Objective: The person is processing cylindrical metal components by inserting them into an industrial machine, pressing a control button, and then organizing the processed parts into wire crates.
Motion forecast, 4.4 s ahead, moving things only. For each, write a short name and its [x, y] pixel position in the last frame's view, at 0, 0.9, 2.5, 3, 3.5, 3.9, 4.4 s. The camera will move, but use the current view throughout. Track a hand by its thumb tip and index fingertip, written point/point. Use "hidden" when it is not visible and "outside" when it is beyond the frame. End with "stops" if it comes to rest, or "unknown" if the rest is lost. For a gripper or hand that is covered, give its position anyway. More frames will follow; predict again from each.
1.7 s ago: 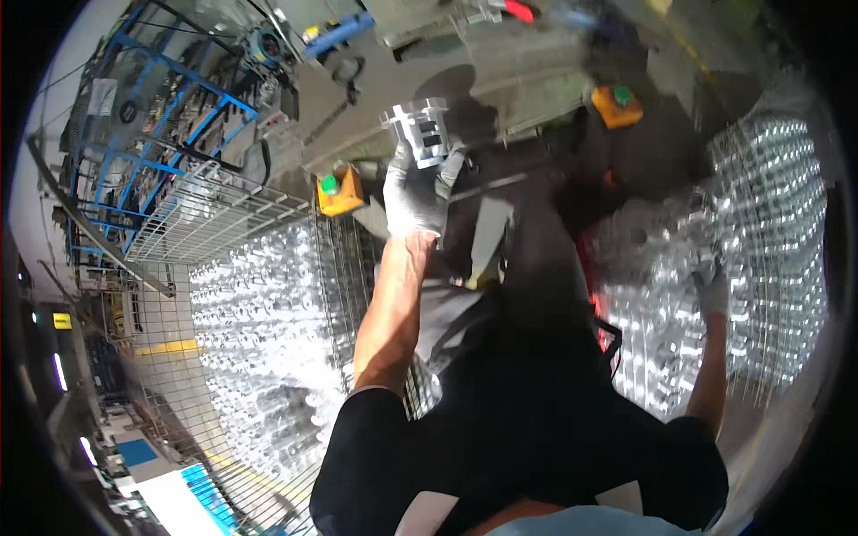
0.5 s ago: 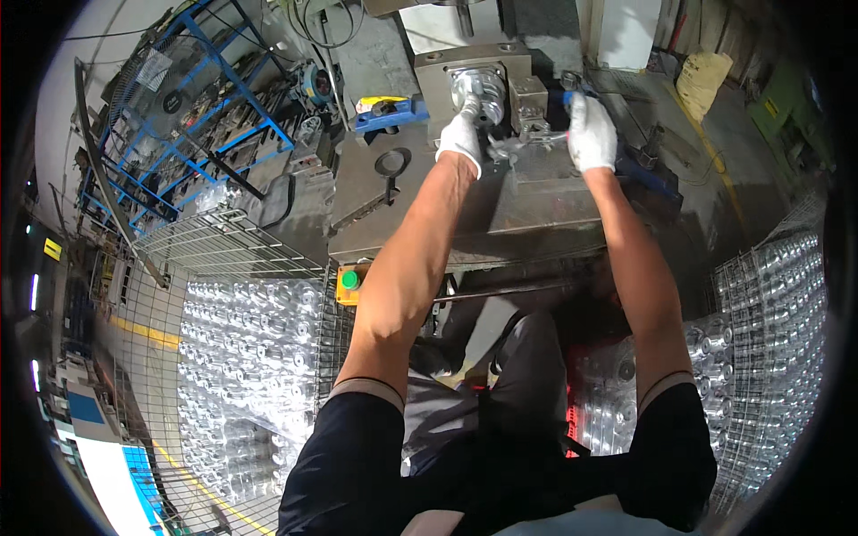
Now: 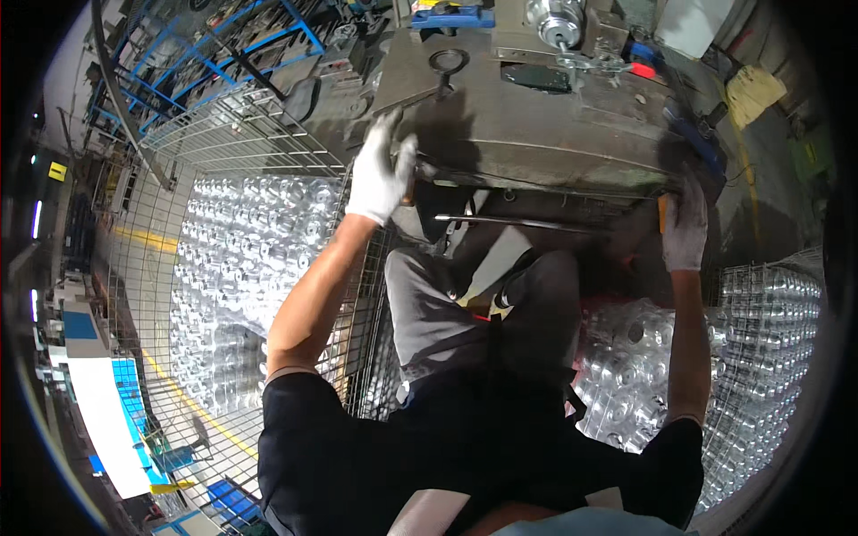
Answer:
flanged silver metal cylinder: [556, 20] [556, 20] [668, 38] [674, 318] [626, 406] [642, 393] hidden
flanged silver metal cylinder: hidden hidden [448, 271] [415, 280] [482, 257] [499, 203] [542, 34]
left hand: [414, 141]/[398, 113] [303, 278]/[282, 275] [409, 272]/[426, 246] [379, 279]/[404, 260] [452, 252]/[468, 230] [464, 198]/[496, 186] [517, 25]/[543, 31]
right hand: [670, 192]/[685, 171] [661, 257]/[681, 234] [661, 31]/[684, 52] [673, 326]/[690, 315] [615, 410]/[634, 395] [635, 400]/[666, 388] [610, 307]/[630, 283]

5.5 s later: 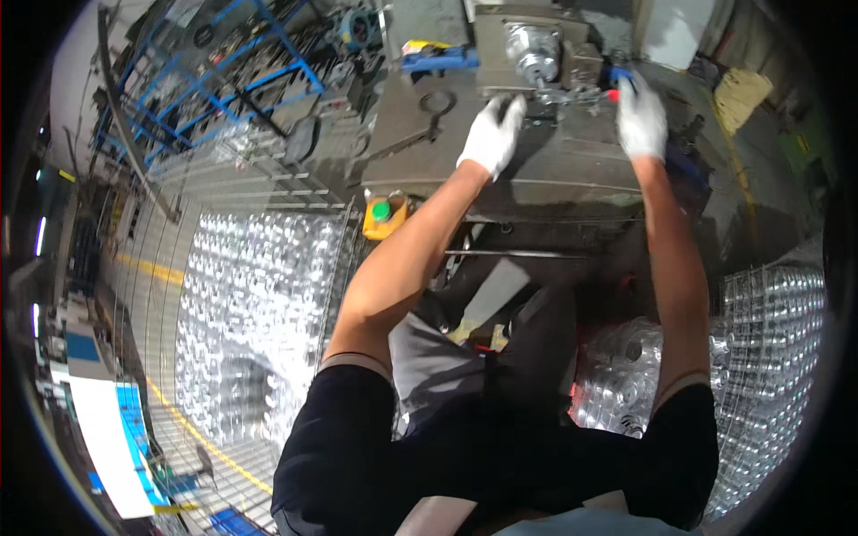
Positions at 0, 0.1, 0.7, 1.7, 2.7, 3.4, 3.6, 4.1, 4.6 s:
flanged silver metal cylinder: [535, 52] [535, 52] [535, 52] [535, 52] [531, 52] [704, 354] [686, 360] [681, 362] hidden
flanged silver metal cylinder: hidden hidden hidden hidden [305, 317] [460, 319] [491, 309] [523, 283] [527, 109]
red-handled toggle clamp: [607, 95] [625, 100] [625, 100] [642, 102] [612, 114] stops
left hand: [522, 101]/[509, 98] [488, 160]/[470, 130] [435, 234]/[405, 191] [235, 330]/[230, 333] [287, 329]/[300, 311] [416, 303]/[440, 291] [436, 287]/[473, 281] [488, 279]/[512, 257] [515, 102]/[522, 98]
right hand: [622, 79]/[632, 79] [643, 168]/[656, 142] [662, 229]/[682, 208] [650, 118]/[662, 86] [534, 53]/[549, 58] [693, 352]/[719, 350] [677, 361]/[704, 350] [666, 380]/[692, 364] [624, 328]/[638, 311]

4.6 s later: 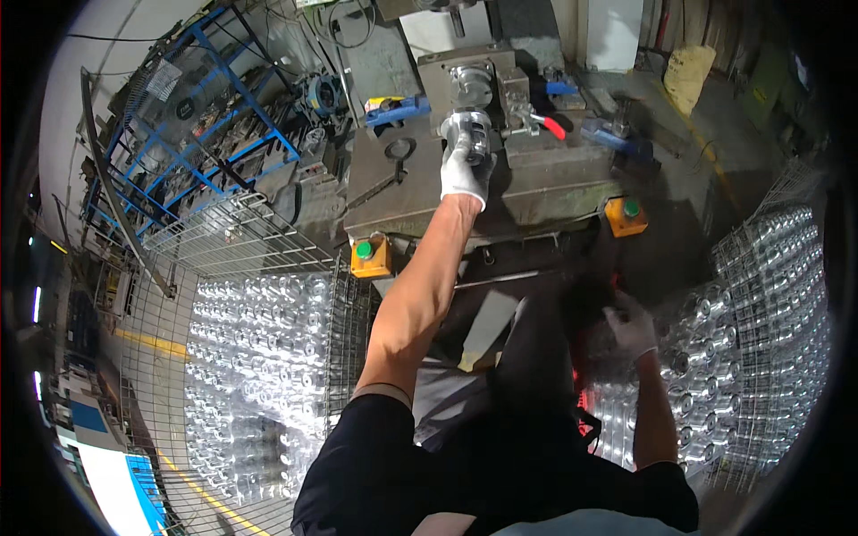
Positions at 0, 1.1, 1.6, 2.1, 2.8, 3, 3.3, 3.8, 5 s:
flanged silver metal cylinder: [468, 135] [472, 86] [459, 92] [459, 92] [459, 92] [459, 92] [459, 92] [459, 92] [690, 345]
flanged silver metal cylinder: hidden hidden hidden hidden hidden hidden [246, 369] [244, 339] [411, 322]
red-handled toggle clamp: [547, 123] [540, 115] [524, 107] [524, 107] [524, 107] [524, 107] [531, 107] hidden hidden
left hand: [459, 132]/[466, 128] [474, 91]/[466, 94] [392, 265]/[364, 235] [369, 304]/[340, 285] [279, 358]/[272, 360] [257, 364]/[240, 371] [245, 365]/[233, 367] [232, 337]/[235, 335] [384, 323]/[404, 309]
right hand: [609, 311]/[619, 293] [546, 70]/[546, 75] [618, 218]/[632, 194] [612, 234]/[630, 207] [639, 273]/[653, 250] [641, 246]/[659, 225] [580, 113]/[581, 81] [500, 122]/[511, 96] [677, 342]/[700, 328]

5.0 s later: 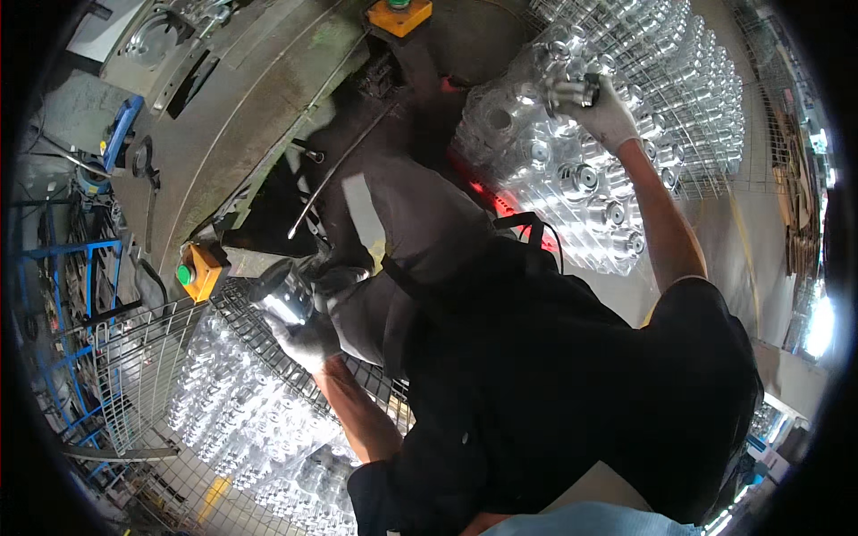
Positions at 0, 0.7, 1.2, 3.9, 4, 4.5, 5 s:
flanged silver metal cylinder: [572, 94] [532, 114] hidden hidden hidden hidden hidden
flanged silver metal cylinder: [283, 295] [227, 182] [164, 51] [175, 27] [175, 27] [164, 33] [212, 118]
flanged silver metal cylinder: hidden hidden hidden hidden hidden [254, 408] [264, 372]
left hand: [266, 318]/[271, 288] [208, 207]/[225, 170] [142, 74]/[166, 47] [253, 384]/[242, 404] [252, 384]/[242, 403] [246, 402]/[243, 418] [262, 394]/[252, 384]
right hand: [556, 99]/[571, 73] [522, 135]/[533, 93] [395, 128]/[388, 101] outside outside [167, 56]/[192, 23] [204, 125]/[218, 104]

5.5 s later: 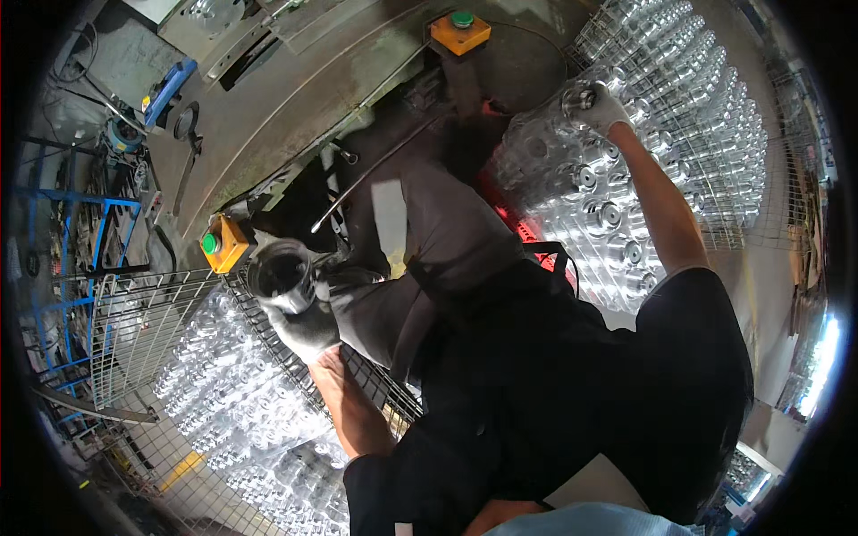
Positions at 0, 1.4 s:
flanged silver metal cylinder: [283, 276] [231, 11]
left hand: [262, 301]/[269, 270] [228, 9]/[246, 16]
right hand: [573, 112]/[591, 87] [421, 88]/[421, 58]

